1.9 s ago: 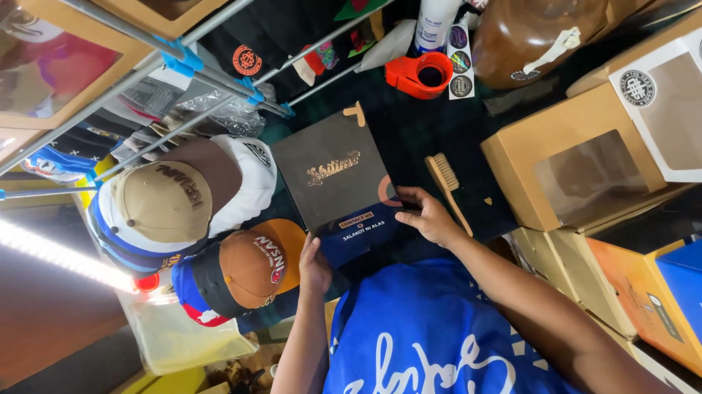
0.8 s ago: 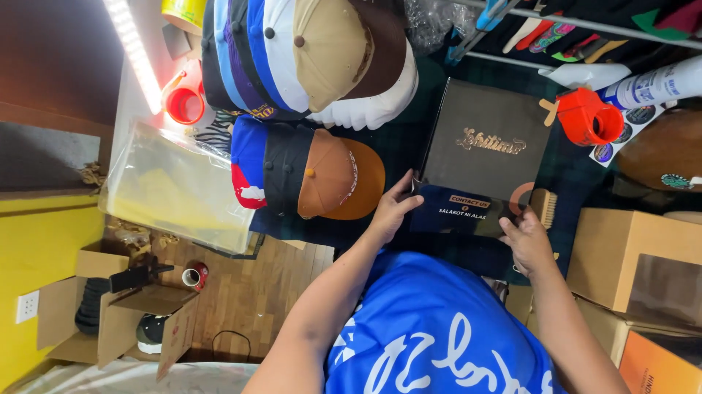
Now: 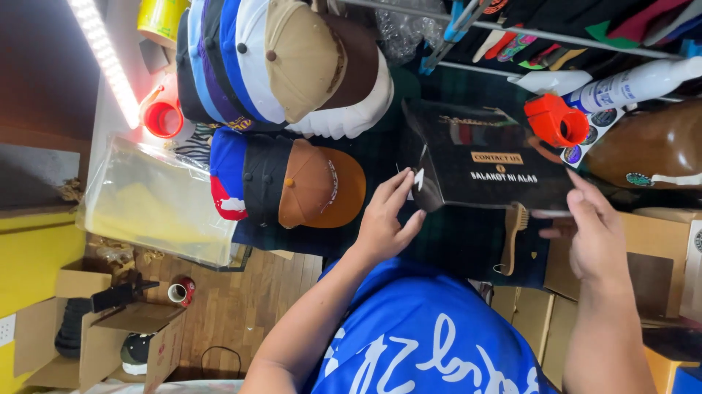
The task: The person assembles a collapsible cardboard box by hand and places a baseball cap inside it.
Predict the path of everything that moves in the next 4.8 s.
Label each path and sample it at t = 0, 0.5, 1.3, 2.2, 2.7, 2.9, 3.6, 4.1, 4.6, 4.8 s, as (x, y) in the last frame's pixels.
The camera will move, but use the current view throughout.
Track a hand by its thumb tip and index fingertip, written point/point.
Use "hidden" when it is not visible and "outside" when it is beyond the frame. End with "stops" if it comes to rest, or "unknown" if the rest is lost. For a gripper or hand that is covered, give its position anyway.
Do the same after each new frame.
black cardboard cap box with copper lettering: (488, 156) (500, 142) (484, 122) (488, 122) (493, 120) (492, 116) (497, 128) (494, 132) (501, 142) (526, 159)
left hand: (420, 211)/(414, 172) (420, 166)/(417, 160) (429, 179)/(418, 165) (426, 168)/(420, 144) (425, 168)/(420, 143) (425, 167)/(420, 142) (426, 169)/(418, 143) (414, 161)/(419, 134) (467, 200)/(460, 141) (470, 196)/(461, 135)
right hand: (575, 193)/(566, 170) (551, 156)/(557, 157) (437, 165)/(444, 165) (445, 176)/(455, 180) (448, 168)/(455, 174) (442, 169)/(452, 174) (437, 175)/(447, 182) (557, 112)/(581, 92) (561, 121)/(575, 93) (582, 157)/(601, 115)

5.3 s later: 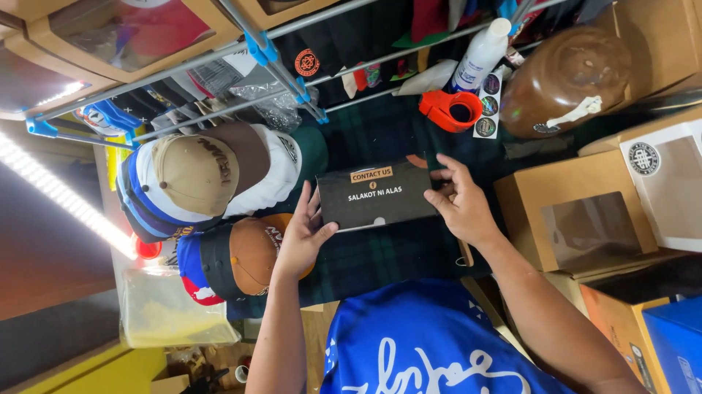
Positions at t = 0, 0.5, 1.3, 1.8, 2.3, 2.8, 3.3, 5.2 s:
black cardboard cap box with copper lettering: (375, 194) (357, 190) (385, 211) (396, 271) (450, 289) (505, 329) hidden hidden
left hand: (340, 226)/(307, 182) (340, 252)/(316, 224) (335, 242)/(341, 227) (334, 259)/(341, 234) (356, 265)/(366, 226) (372, 248)/(393, 228) outside outside
right hand: (427, 195)/(437, 163) (409, 232)/(414, 195) (425, 220)/(431, 196) (423, 284)/(435, 250) (459, 325)/(481, 287) (490, 377)/(536, 327) outside unknown

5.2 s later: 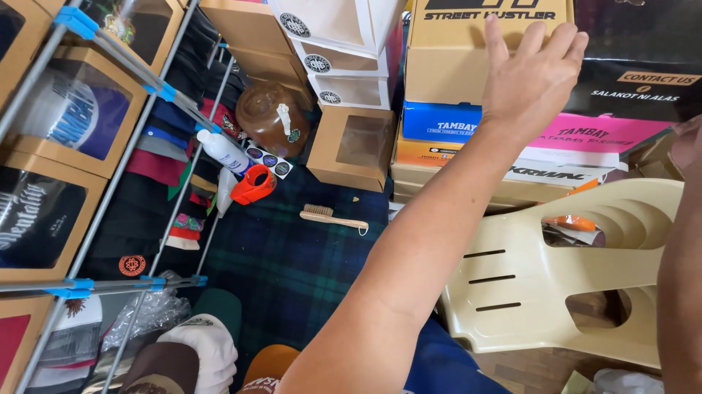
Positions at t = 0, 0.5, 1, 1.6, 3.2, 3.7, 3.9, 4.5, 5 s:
black cardboard cap box with copper lettering: hidden (640, 74) hidden hidden outside outside outside outside hidden
flat orange TAMBAY cardboard box: (575, 219) (575, 219) (575, 219) (575, 219) (587, 101) (653, 95) outside outside outside
clear plastic sleeve: (575, 219) (575, 219) (575, 219) (575, 219) (559, 108) (608, 104) (673, 124) outside (351, 358)
left hand: (564, 57)/(572, 34) (440, 198)/(443, 149) (398, 375)/(378, 341) outside/(352, 369) unknown

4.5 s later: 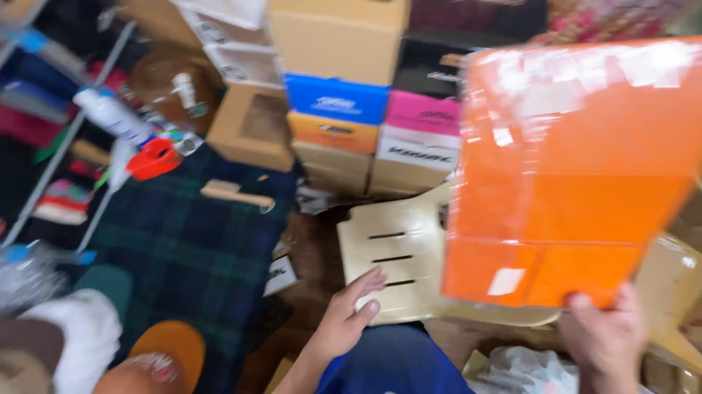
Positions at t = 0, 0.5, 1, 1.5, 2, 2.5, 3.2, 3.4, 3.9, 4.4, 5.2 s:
flat orange TAMBAY cardboard box: (573, 175) (249, 288) (248, 282) (246, 268) (243, 292) (250, 273) (280, 286) (281, 290) (283, 293) (281, 296) (295, 291)
clear plastic sleeve: (570, 173) (214, 311) (198, 306) (213, 269) (210, 293) (216, 281) (250, 293) (253, 295) (258, 291) (259, 293) (269, 292)
left hand: (374, 306)/(376, 272) outside/(184, 391) outside (171, 349)/(166, 354) (200, 365)/(206, 365) (225, 327)/(198, 337) (229, 351)/(228, 344) (235, 347)/(236, 350) (224, 301)/(206, 281) (202, 312)/(198, 312) (250, 292)/(232, 281)
right hand: (575, 304)/(593, 271) (291, 366)/(292, 313) (216, 339)/(209, 315) (195, 250)/(193, 253) (177, 290)/(173, 286) (182, 315)/(176, 310) (233, 311)/(220, 304) (235, 298)/(225, 286) (235, 291)/(228, 278) (232, 290)/(224, 280) (230, 299)/(228, 289)

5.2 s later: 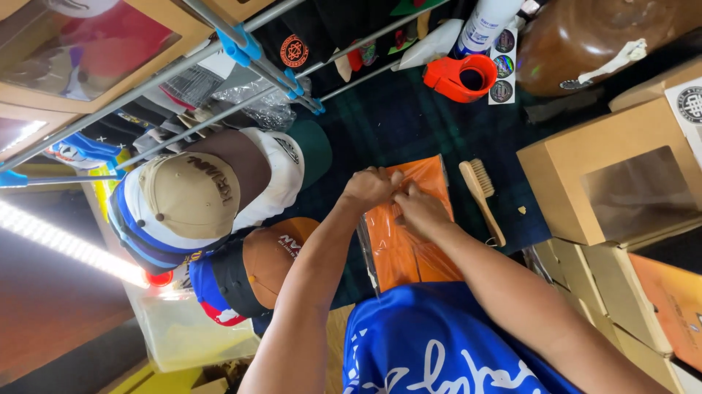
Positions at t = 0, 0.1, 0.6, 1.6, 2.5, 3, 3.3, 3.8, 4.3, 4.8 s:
flat orange TAMBAY cardboard box: (414, 224) (412, 225) (414, 227) (403, 190) (381, 232) (365, 257) (372, 262) (380, 260) (372, 252) (381, 253)
clear plastic sleeve: (409, 224) (408, 224) (409, 227) (390, 199) (365, 241) (360, 257) (381, 262) (391, 254) (369, 242) (387, 247)
left hand: (389, 196)/(389, 176) (377, 179)/(378, 156) (371, 209)/(349, 182) (338, 226)/(337, 226) (324, 249)/(324, 244) (342, 250)/(329, 255) (341, 247)/(335, 253) (367, 241)/(337, 244) (322, 194)/(321, 199) (317, 242)/(312, 229)
right hand: (392, 221)/(394, 202) (393, 222)/(392, 205) (408, 221)/(404, 206) (450, 164)/(452, 167) (427, 207)/(433, 197) (392, 229)/(388, 234) (398, 216)/(392, 215) (390, 194)/(382, 204) (391, 231)/(387, 207) (400, 201)/(389, 205)

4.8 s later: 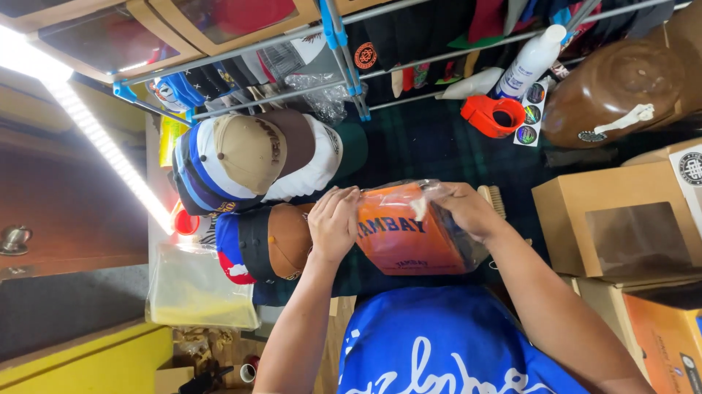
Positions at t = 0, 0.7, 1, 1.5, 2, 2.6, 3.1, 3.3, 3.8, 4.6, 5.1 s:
flat orange TAMBAY cardboard box: (408, 230) (370, 246) (372, 235) (391, 217) (399, 210) (430, 187) (449, 188) (456, 162) (432, 163) (396, 189) (336, 227)
clear plastic sleeve: (415, 227) (381, 233) (393, 228) (411, 203) (431, 190) (434, 191) (328, 213) (284, 220) (254, 390) (261, 370) (259, 296)
left hand: (361, 201)/(359, 191) (336, 209)/(338, 199) (317, 228)/(317, 199) (301, 248)/(283, 208) (316, 245)/(290, 204) (321, 225)/(299, 188) (254, 213)/(263, 204) (215, 248)/(205, 233) outside (184, 382)/(183, 361) (211, 296)/(192, 309)
right hand: (433, 194)/(421, 196) (364, 247)/(372, 226) (366, 245)/(386, 243) (417, 233)/(399, 202) (432, 217)/(424, 195) (487, 204)/(498, 200) (510, 208)/(505, 188) (525, 195)/(515, 164) (474, 184)/(466, 178) (407, 217)/(419, 202) (271, 286)/(262, 268)

